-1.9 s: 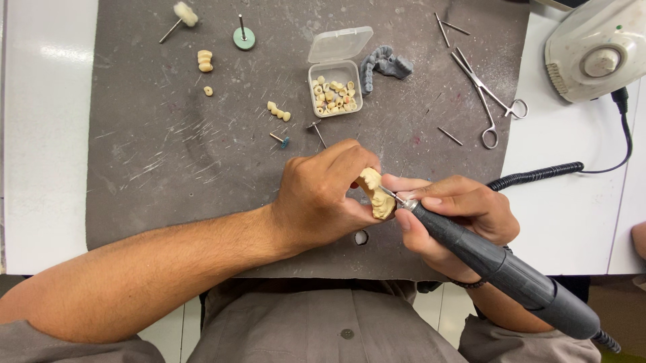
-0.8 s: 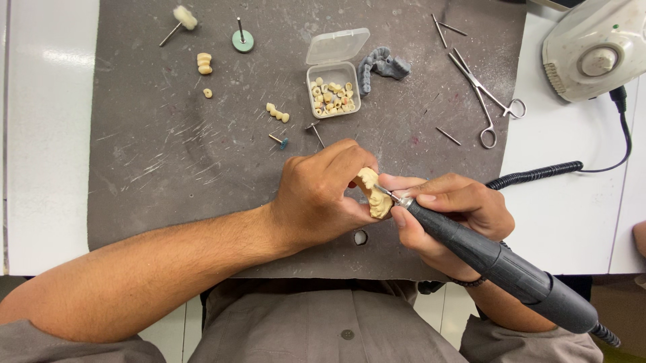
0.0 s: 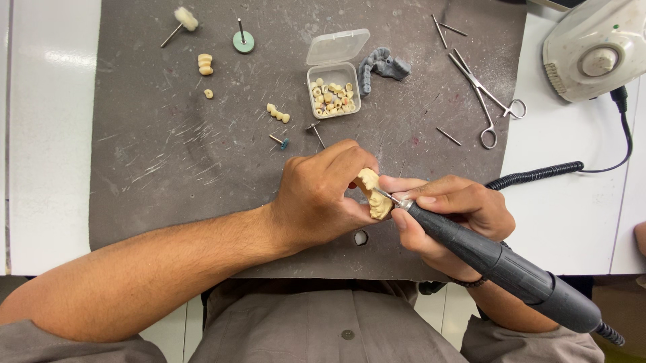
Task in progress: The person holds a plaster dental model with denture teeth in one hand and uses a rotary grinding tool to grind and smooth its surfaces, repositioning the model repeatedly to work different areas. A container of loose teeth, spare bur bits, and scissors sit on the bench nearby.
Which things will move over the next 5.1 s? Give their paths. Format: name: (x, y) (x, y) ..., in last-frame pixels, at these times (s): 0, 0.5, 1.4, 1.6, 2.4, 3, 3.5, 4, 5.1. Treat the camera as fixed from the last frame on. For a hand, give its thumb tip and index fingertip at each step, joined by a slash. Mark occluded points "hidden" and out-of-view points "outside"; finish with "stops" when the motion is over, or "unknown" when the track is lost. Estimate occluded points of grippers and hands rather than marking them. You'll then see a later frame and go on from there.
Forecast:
cream plaster dental model: (376, 196) (375, 196) (375, 195) (375, 195) (374, 196) (374, 196) (372, 199) (372, 214) (368, 187)
dark gray rotary grinding handpiece: (499, 264) (498, 265) (498, 264) (498, 264) (496, 265) (497, 265) (497, 258) (502, 238) (490, 250)
left hand: (391, 195)/(368, 172) (390, 194)/(367, 173) (392, 195)/(367, 172) (391, 197)/(368, 172) (390, 196)/(367, 173) (390, 195)/(367, 172) (389, 202)/(370, 175) (393, 211)/(371, 186) (391, 198)/(367, 168)
right hand: (401, 215)/(424, 201) (400, 214)/(424, 200) (400, 216)/(422, 200) (399, 216)/(421, 200) (398, 216)/(422, 200) (398, 215)/(422, 199) (409, 213)/(435, 197) (424, 193)/(448, 184) (391, 205)/(413, 192)

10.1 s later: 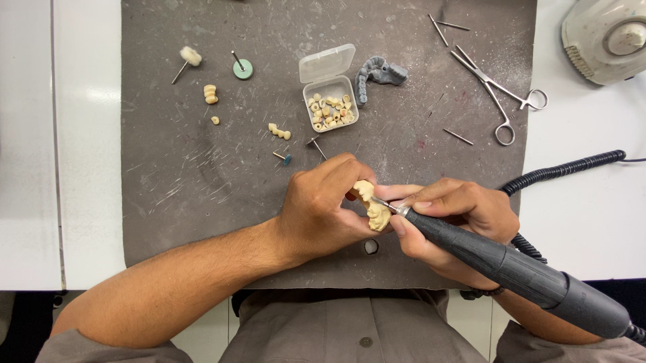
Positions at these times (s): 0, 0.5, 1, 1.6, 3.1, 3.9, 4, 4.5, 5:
cream plaster dental model: (372, 206) (374, 207) (379, 235) (377, 216) stops
dark gray rotary grinding handpiece: (513, 269) (514, 271) (522, 259) (518, 279) (525, 282) stops
left hand: (396, 211)/(369, 185) (394, 213)/(370, 185) (402, 234)/(371, 209) (396, 222)/(371, 193) (398, 224)/(373, 198) stops
right hand: (398, 224)/(420, 210) (402, 228)/(424, 214) (426, 212)/(452, 198) (407, 235)/(430, 213) (406, 236)/(431, 220) stops

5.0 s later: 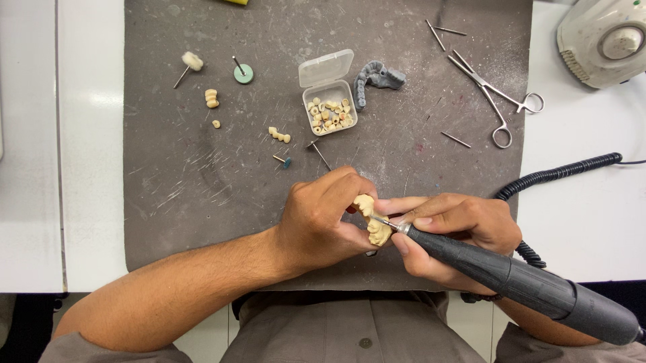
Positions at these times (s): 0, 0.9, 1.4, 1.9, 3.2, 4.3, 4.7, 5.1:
cream plaster dental model: (374, 221) (376, 225) (377, 257) (375, 215) (374, 217) (374, 217) (375, 217) (379, 248)
dark gray rotary grinding handpiece: (519, 281) (532, 275) (529, 263) (520, 274) (517, 274) (517, 274) (519, 274) (534, 263)
left hand: (391, 224)/(369, 199) (397, 227)/(372, 203) (403, 255)/(372, 229) (392, 219)/(369, 194) (395, 222)/(369, 196) (393, 220)/(370, 196) (395, 223)/(370, 196) (404, 246)/(372, 220)
right hand: (402, 238)/(426, 221) (422, 234)/(445, 216) (433, 228)/(457, 208) (407, 231)/(429, 214) (403, 232)/(423, 216) (402, 232)/(423, 217) (408, 232)/(429, 216) (441, 221)/(463, 203)

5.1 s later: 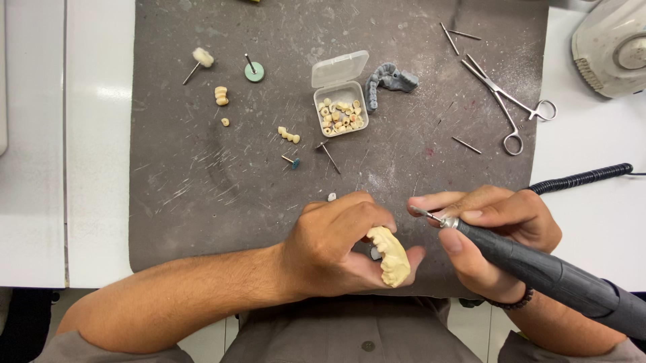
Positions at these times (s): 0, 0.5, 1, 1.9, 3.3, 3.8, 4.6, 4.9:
cream plaster dental model: (392, 256) (389, 241) (389, 241) (391, 266) (392, 191) (388, 216) (374, 211) (378, 219)
dark gray rotary grinding handpiece: (550, 276) (538, 297) (535, 295) (552, 269) (522, 249) (509, 249) (528, 288) (527, 288)
left hand: (417, 254)/(386, 228) (408, 243)/(384, 214) (408, 242)/(384, 214) (420, 267)/(390, 234) (418, 269)/(417, 138) (414, 287)/(416, 155) (414, 275)/(415, 174) (415, 291)/(411, 182)
right hand: (454, 230)/(478, 213) (425, 256)/(452, 236) (415, 255)/(447, 235) (464, 214)/(491, 203) (451, 176)/(474, 159) (439, 181)/(467, 159) (421, 233)/(442, 214) (417, 236)/(442, 216)

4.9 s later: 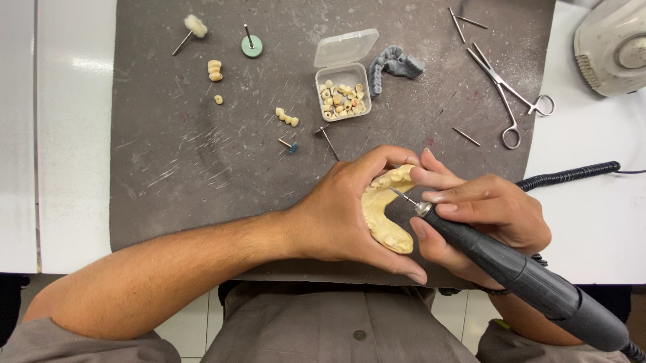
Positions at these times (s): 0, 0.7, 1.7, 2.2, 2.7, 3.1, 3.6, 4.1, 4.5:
cream plaster dental model: (381, 207) (385, 214) (387, 223) stops
dark gray rotary grinding handpiece: (525, 277) (498, 306) (490, 301) (489, 300) (489, 299) (487, 299) (487, 299) (489, 301) (497, 303)
left hand: (414, 278)/(416, 171) (410, 239)/(412, 172) (414, 242)/(412, 174) (412, 244)/(413, 176) (414, 240)/(418, 174) (413, 237)/(418, 175) (410, 236)/(415, 176) (409, 235)/(416, 175) (413, 240)/(414, 176)
right hand: (417, 225)/(445, 206) (413, 254)/(453, 237) (409, 251)/(446, 234) (407, 250)/(442, 231) (408, 248)/(443, 231) (406, 252)/(442, 232) (405, 248)/(441, 231) (406, 253)/(440, 232) (409, 255)/(448, 233)

